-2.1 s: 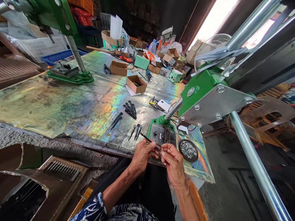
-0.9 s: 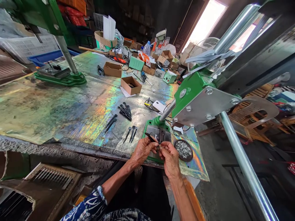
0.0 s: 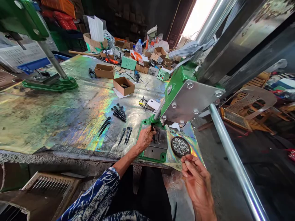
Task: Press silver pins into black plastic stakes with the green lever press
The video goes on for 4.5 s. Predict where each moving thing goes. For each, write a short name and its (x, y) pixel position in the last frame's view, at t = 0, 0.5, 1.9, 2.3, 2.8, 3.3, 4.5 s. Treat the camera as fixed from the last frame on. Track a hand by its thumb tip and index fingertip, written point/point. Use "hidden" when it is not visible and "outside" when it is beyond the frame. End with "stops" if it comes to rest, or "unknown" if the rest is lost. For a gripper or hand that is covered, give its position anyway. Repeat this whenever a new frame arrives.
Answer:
black plastic stake: (153, 130) (155, 129) (162, 129) stops
steel press lever with red knob: (237, 163) (237, 163) (206, 153) (203, 148) (201, 146) (202, 147) hidden
left hand: (155, 132)/(155, 133) (155, 133)/(156, 134) (157, 135)/(158, 133) (157, 135)/(158, 134) (157, 136)/(158, 134) (157, 135)/(158, 134) (157, 138)/(158, 134)
right hand: (187, 161)/(187, 156) (189, 162)/(188, 157) (188, 171)/(190, 167) (180, 162)/(185, 162) (176, 158)/(183, 156) (178, 159)/(184, 159) unknown

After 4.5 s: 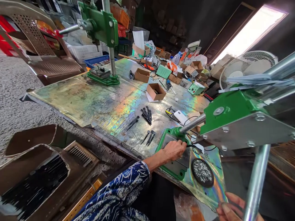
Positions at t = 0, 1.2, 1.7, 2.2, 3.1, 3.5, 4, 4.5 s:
black plastic stake: (188, 145) (149, 136) stops
black plastic stake: (132, 125) (132, 125) (135, 122) (138, 125) (145, 134) (146, 134) (149, 136) (154, 139)
left hand: (181, 150)/(183, 147) (145, 144)/(147, 142) (128, 129)/(131, 126) (140, 131)/(139, 129) (153, 143)/(147, 140) (154, 143)/(149, 141) (157, 145)/(151, 143) (163, 149)/(159, 148)

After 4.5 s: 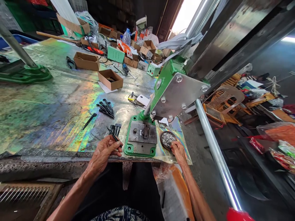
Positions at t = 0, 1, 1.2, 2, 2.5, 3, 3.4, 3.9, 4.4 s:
black plastic stake: (113, 136) (127, 143) (127, 143) (132, 137) (141, 125) (142, 126) (144, 125) (148, 127) (152, 125)
left hand: (122, 142)/(120, 143) (134, 146)/(133, 147) (134, 147)/(132, 146) (141, 140)/(139, 141) (143, 129)/(143, 129) (144, 129)/(144, 130) (143, 130)/(144, 131) (146, 130)/(147, 129) (145, 132)/(147, 129)
right hand: (171, 141)/(172, 145) (139, 152)/(139, 157) (139, 152)/(139, 157) (141, 144)/(143, 148) (159, 147)/(158, 144) (187, 161)/(184, 154) (189, 161)/(187, 155) unknown

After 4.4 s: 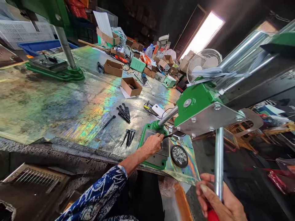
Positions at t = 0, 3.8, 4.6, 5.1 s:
black plastic stake: (109, 122) (106, 123) (117, 136) (120, 137)
left hand: (160, 142)/(162, 140) (109, 129)/(107, 130) (124, 142)/(118, 141) (127, 144)/(121, 143)

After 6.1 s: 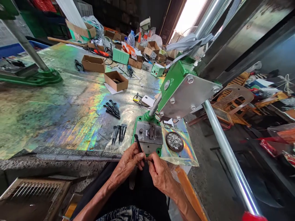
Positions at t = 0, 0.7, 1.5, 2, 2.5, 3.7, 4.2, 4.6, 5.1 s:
black plastic stake: (139, 147) (134, 139) (134, 142) (134, 141) (141, 132) (150, 126) (153, 126) (157, 125) (157, 126)
steel press lever with red knob: (230, 158) (230, 158) (230, 158) (230, 158) (230, 158) (230, 158) (215, 153) (204, 149) (192, 145)
left hand: (147, 154)/(144, 154) (143, 143)/(139, 145) (140, 144)/(138, 146) (142, 144)/(140, 143) (147, 134)/(145, 134) (150, 129)/(151, 129) (151, 130)/(153, 130) stops
right hand: (151, 162)/(148, 163) (148, 151)/(147, 154) (144, 152)/(144, 147) (145, 149)/(147, 145) (148, 139)/(150, 139) (200, 162)/(199, 158) unknown

